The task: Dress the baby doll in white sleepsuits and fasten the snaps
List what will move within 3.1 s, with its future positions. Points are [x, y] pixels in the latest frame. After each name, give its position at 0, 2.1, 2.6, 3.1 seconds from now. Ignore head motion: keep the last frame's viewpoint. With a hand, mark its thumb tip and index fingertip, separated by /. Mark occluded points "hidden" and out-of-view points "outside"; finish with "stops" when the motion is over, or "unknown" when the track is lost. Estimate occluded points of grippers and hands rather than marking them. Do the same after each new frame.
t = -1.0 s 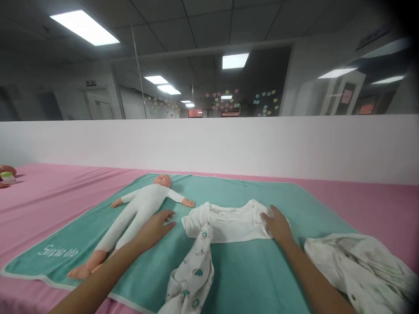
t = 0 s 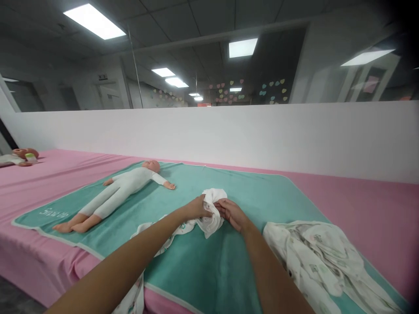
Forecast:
right hand: [220, 201]/[217, 203] [217, 205]/[215, 206] [206, 226]/[203, 224] [276, 238]/[274, 227]

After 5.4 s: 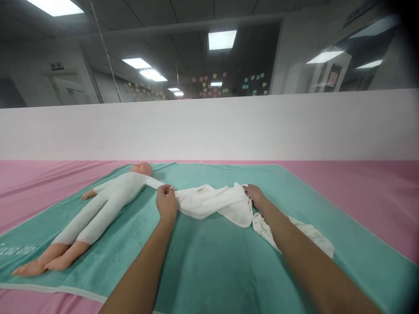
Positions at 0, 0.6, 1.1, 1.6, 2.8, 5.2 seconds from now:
white baby garment with faint print: [215, 202] [216, 202] [223, 198] [219, 203] [216, 202] [219, 200]
left hand: [173, 190]/[174, 188] [183, 195]/[181, 197] [182, 197]/[178, 193] [176, 191]/[176, 191] [162, 185]/[161, 186] [180, 201]/[177, 194]

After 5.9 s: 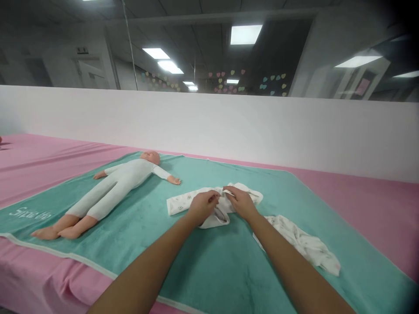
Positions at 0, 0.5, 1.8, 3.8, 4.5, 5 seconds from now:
white baby garment with faint print: [216, 204] [227, 202] [224, 196] [225, 194] [225, 196] [222, 194]
left hand: [216, 199]/[220, 199] [205, 201]/[204, 195] [198, 187]/[198, 187] [171, 173]/[167, 175] [186, 183]/[187, 181] [199, 199]/[204, 198]
right hand: [230, 193]/[224, 189] [268, 188]/[263, 188] [250, 190]/[253, 196] [274, 185]/[273, 187] [266, 189]/[267, 187] [215, 216]/[212, 201]

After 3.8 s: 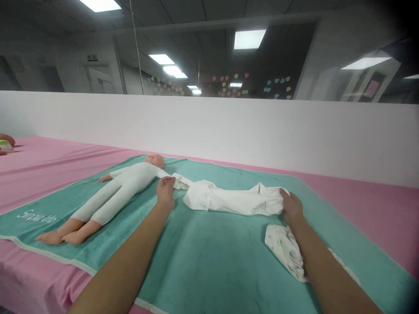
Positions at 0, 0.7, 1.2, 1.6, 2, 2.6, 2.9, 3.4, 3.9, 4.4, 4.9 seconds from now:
white baby garment with faint print: [230, 200] [230, 202] [227, 199] [225, 202] [223, 206] [218, 201] [216, 200] [217, 201] [218, 203] [219, 206] [219, 202]
left hand: [176, 178]/[171, 179] [190, 187]/[191, 186] [203, 204]/[208, 203] [206, 202]/[202, 206] [201, 194]/[200, 188] [196, 184]/[195, 185] [192, 183]/[194, 181] [216, 230]/[218, 214] [211, 217]/[206, 220] [207, 191]/[210, 190] [211, 194]/[209, 185]
right hand: [282, 191]/[281, 193] [274, 195]/[274, 193] [221, 223]/[217, 207] [224, 209]/[229, 217] [227, 208]/[225, 203] [224, 192]/[227, 192] [224, 193]/[226, 188] [225, 193]/[227, 188] [225, 193]/[226, 187] [224, 192]/[224, 193] [223, 193]/[224, 188]

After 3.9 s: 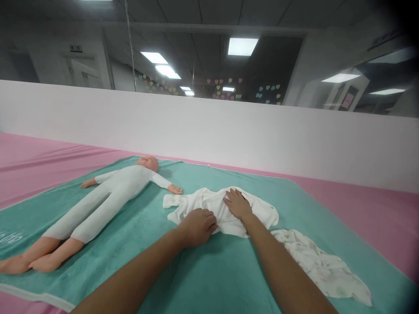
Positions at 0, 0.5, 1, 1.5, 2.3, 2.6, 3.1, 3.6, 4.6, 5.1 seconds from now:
white baby garment with faint print: [221, 210] [221, 213] [221, 209] [218, 207] [219, 204] [219, 202] [220, 200] [219, 199] [218, 203] [217, 205]
left hand: [216, 227]/[211, 231] [209, 197]/[212, 196] [212, 200]/[210, 190] [201, 197]/[205, 196] [202, 196]/[204, 192] [202, 195]/[204, 189] [200, 191]/[202, 184] [200, 190]/[201, 181] [198, 192]/[201, 189] [199, 203]/[199, 195]
right hand: [226, 198]/[227, 192] [226, 198]/[225, 198] [225, 199]/[225, 193] [230, 197]/[232, 194] [236, 197]/[237, 188] [233, 195]/[237, 185] [235, 197]/[238, 182] [234, 192]/[235, 186] [232, 196]/[231, 192] [227, 199]/[228, 193]

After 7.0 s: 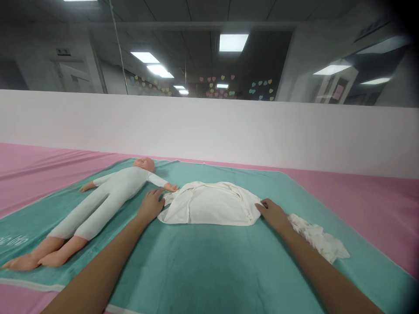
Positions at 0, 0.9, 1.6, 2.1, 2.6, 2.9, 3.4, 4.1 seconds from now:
right hand: [259, 204]/[261, 207] [263, 204]/[262, 201] [271, 197]/[270, 197] [259, 203]/[262, 212] [256, 206]/[254, 204] [254, 208]/[260, 217] [251, 205]/[249, 208] [248, 211]/[244, 207]

